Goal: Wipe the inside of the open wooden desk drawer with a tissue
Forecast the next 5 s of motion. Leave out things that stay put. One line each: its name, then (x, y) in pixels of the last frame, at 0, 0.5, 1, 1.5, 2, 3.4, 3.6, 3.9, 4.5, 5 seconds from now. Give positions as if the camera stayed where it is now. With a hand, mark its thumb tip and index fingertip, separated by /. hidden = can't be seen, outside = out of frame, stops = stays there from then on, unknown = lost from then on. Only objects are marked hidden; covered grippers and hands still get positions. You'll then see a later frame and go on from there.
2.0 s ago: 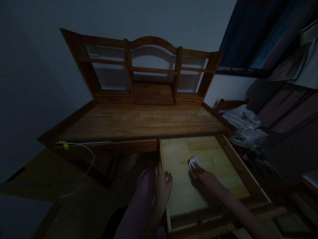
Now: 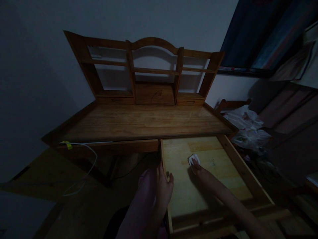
white tissue: (194, 160) (192, 155) (199, 171) (201, 176) (193, 158) (190, 166) (182, 162) (174, 162) (175, 155) (171, 165)
right hand: (201, 175)/(188, 162) (200, 168)/(187, 156) (208, 187)/(194, 172) (208, 191)/(193, 178) (196, 169)/(188, 158) (194, 181)/(185, 164) (185, 178)/(177, 161) (174, 179)/(168, 164) (177, 168)/(170, 155) (174, 185)/(167, 170)

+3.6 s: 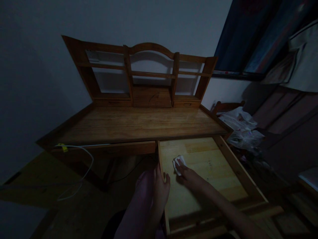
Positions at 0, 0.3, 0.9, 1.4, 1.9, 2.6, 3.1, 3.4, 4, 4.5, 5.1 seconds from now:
white tissue: (179, 163) (170, 163) (172, 156) (168, 166) (182, 168) (212, 155) (218, 155) (218, 154) (223, 161) (228, 170) (218, 172)
right hand: (182, 179)/(174, 162) (171, 180)/(164, 165) (174, 169)/(167, 156) (171, 186)/(163, 171) (182, 183)/(178, 169) (211, 165)/(205, 159) (218, 162)/(213, 154) (219, 161)/(211, 157) (226, 170)/(216, 167) (233, 182)/(219, 176) unknown

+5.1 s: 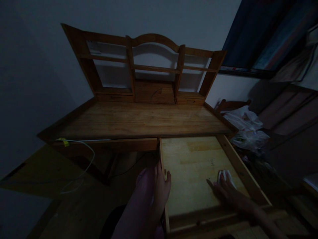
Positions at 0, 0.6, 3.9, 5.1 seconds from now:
white tissue: (221, 172) (210, 174) (172, 188) (199, 173)
left hand: (166, 171)/(163, 160) (166, 172)/(163, 160) (161, 178)/(166, 166) (165, 170)/(164, 163)

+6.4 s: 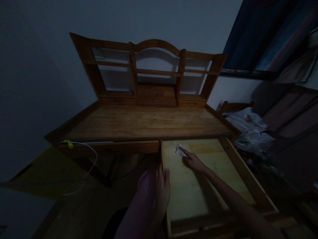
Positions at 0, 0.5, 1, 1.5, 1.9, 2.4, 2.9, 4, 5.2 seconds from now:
white tissue: (180, 151) (169, 160) (171, 171) (175, 184) (176, 190) (181, 194) (186, 196) (173, 176) (189, 146)
left hand: (166, 172)/(165, 164) (165, 174)/(166, 165) (164, 176)/(165, 165) (163, 178)/(165, 166) (162, 179)/(167, 169) (163, 177)/(166, 168) (166, 174)/(165, 167) (162, 178)/(166, 167) (164, 175)/(165, 166)
right hand: (186, 159)/(180, 148) (174, 169)/(167, 156) (177, 183)/(167, 167) (181, 196)/(168, 179) (186, 200)/(171, 188) (194, 198)/(180, 194) (197, 195)/(186, 196) (177, 182)/(170, 181) (195, 153)/(188, 144)

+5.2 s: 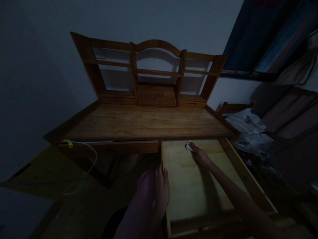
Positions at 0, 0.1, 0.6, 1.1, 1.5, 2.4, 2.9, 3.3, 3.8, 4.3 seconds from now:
white tissue: (189, 146) (185, 145) (170, 149) (169, 156) (170, 157) (187, 144) (176, 147) (168, 151) (171, 152) (170, 155)
right hand: (195, 154)/(188, 144) (191, 154)/(184, 144) (177, 157)/(168, 147) (174, 165)/(163, 154) (175, 165)/(163, 155) (191, 150)/(188, 141) (178, 154)/(175, 145) (173, 158)/(166, 150) (172, 162)/(163, 152) (171, 164)/(163, 154)

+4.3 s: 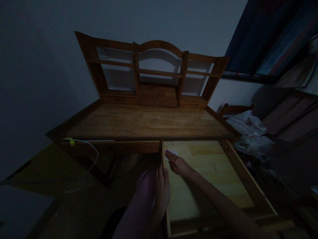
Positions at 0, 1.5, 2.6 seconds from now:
white tissue: (171, 155) (172, 159) (174, 167)
right hand: (172, 164)/(164, 154) (172, 168)/(164, 158) (178, 178)/(164, 171)

